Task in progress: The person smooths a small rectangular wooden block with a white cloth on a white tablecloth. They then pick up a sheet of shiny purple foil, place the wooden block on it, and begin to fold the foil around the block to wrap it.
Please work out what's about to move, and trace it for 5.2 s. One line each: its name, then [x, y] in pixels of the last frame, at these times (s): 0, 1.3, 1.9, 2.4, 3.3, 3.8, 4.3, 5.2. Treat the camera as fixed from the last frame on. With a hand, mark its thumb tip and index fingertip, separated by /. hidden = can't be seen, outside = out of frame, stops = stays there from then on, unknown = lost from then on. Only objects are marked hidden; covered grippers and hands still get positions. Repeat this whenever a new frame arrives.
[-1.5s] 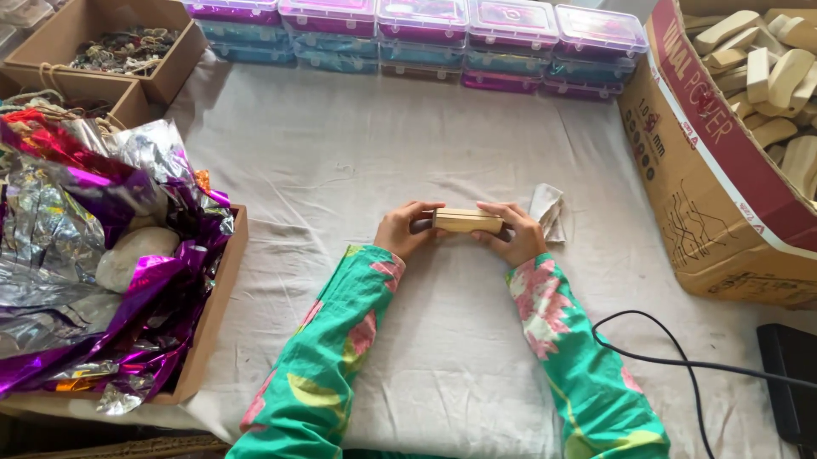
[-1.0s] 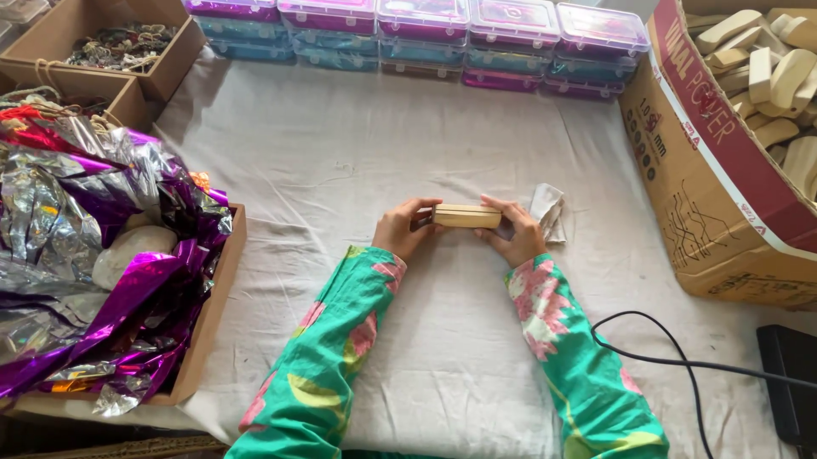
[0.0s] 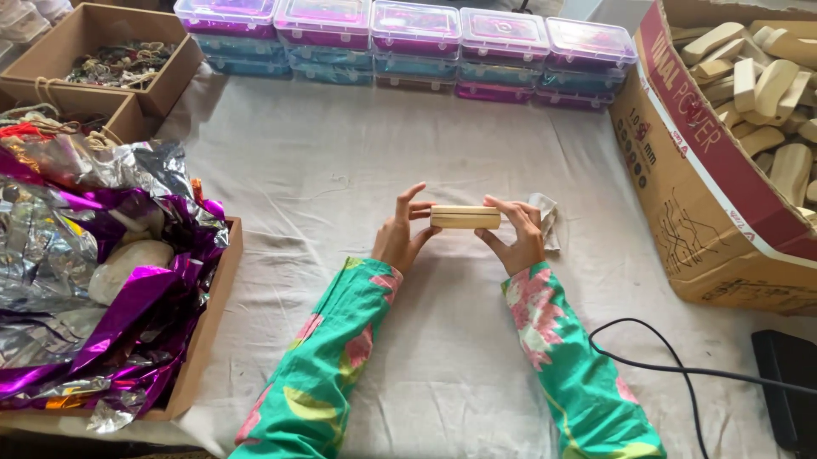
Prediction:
shiny purple and silver foil sheet: hidden hidden hidden hidden [157, 240] [148, 202] [174, 134] [300, 103]
smooth pale oval stone: [128, 268] [128, 268] [128, 268] [139, 251] [47, 203] outside [116, 242] [116, 277]
left hand: [437, 229]/[424, 187] [425, 220]/[396, 185] [97, 251]/[110, 249] [174, 272]/[135, 243] [92, 216]/[58, 195] [33, 206]/outside [140, 248]/[91, 224] [288, 128]/[285, 128]
right hand: [475, 235]/[485, 201] [481, 239]/[507, 193] [445, 230]/[464, 199] [112, 240]/[90, 210] [175, 273]/[151, 245] [187, 209]/[174, 202] [249, 161]/[242, 151] [330, 138]/[333, 127]

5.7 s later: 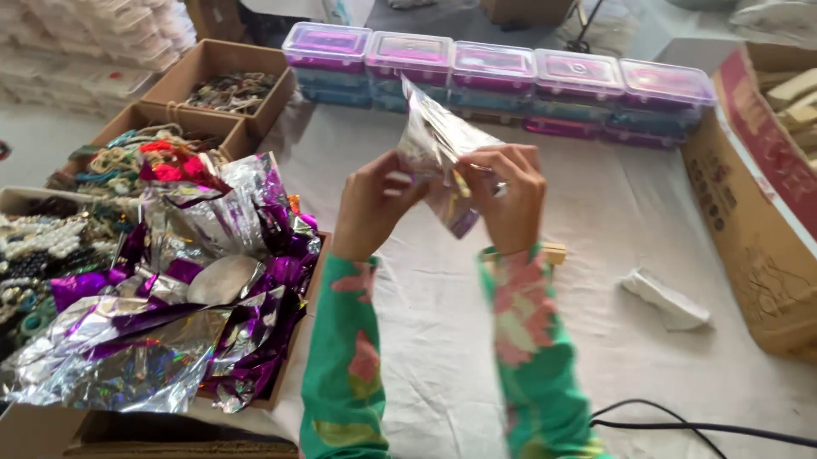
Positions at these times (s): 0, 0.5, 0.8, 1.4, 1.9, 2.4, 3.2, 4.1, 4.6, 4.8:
small rectangular wooden block: [551, 254] [551, 254] [551, 254] [551, 254] [551, 254] [530, 258] [537, 252] [535, 263] [536, 269] [533, 273]
shiny purple and silver foil sheet: [443, 153] [573, 212] [555, 229] [538, 238] [495, 222] [503, 206] [531, 232] [532, 237] [531, 231] [523, 232]
left hand: [425, 182]/[417, 171] [561, 287]/[564, 246] [535, 281]/[553, 264] [499, 251]/[495, 249] [482, 234]/[470, 240] [504, 251]/[495, 249] [556, 328]/[547, 296] [578, 358]/[570, 303] [523, 278]/[523, 256] [519, 283]/[517, 261]
right hand: [462, 171]/[469, 162] [571, 254]/[575, 244] [558, 260]/[555, 253] [581, 257]/[579, 242] [554, 248]/[581, 232] [542, 277]/[544, 249] [550, 273]/[554, 245] [549, 279]/[546, 254] [547, 289]/[538, 261] [546, 291]/[535, 263]

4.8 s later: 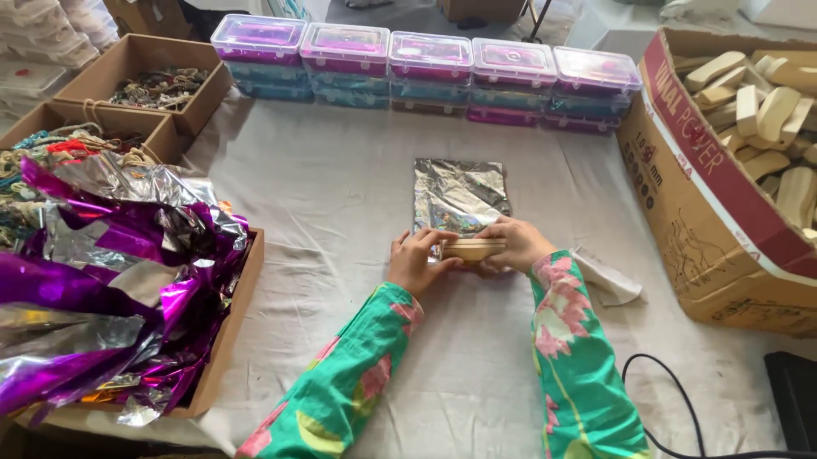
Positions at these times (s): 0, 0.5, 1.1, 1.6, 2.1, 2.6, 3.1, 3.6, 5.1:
shiny purple and silver foil sheet: [461, 208] [464, 202] [467, 207] [471, 216] [470, 202] [470, 208] [478, 208] [463, 215] [465, 211]
left hand: [458, 259]/[455, 237] [451, 261]/[453, 236] [450, 249]/[446, 225] [469, 292]/[461, 233] [459, 265]/[462, 241] [458, 257]/[460, 241] [455, 264]/[462, 232] [462, 269]/[466, 243] [459, 256]/[454, 221]
right hand: [487, 266]/[476, 238] [486, 265]/[474, 236] [485, 255]/[481, 238] [487, 253]/[479, 235] [489, 247]/[481, 229] [484, 250]/[476, 231] [483, 242]/[475, 231] [484, 242]/[479, 228] [480, 253]/[476, 229]

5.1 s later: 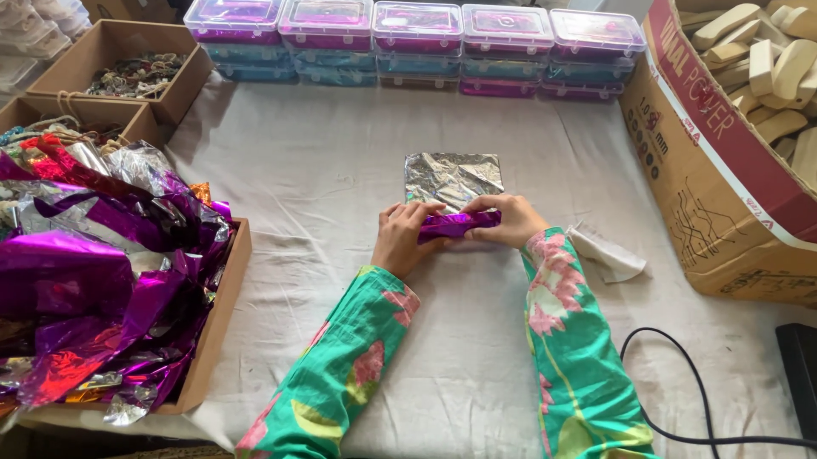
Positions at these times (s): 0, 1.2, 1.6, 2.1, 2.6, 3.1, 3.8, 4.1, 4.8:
shiny purple and silver foil sheet: [453, 194] [455, 197] [455, 203] [458, 202] [447, 203] [446, 206] [455, 202] [451, 204] [446, 209]
left hand: [449, 241]/[442, 205] [453, 242]/[441, 213] [452, 242]/[434, 219] [450, 250]/[444, 211] [452, 250]/[439, 220] [450, 247]/[436, 216] [434, 246]/[435, 219] [435, 242]/[435, 221] [438, 242]/[428, 222]

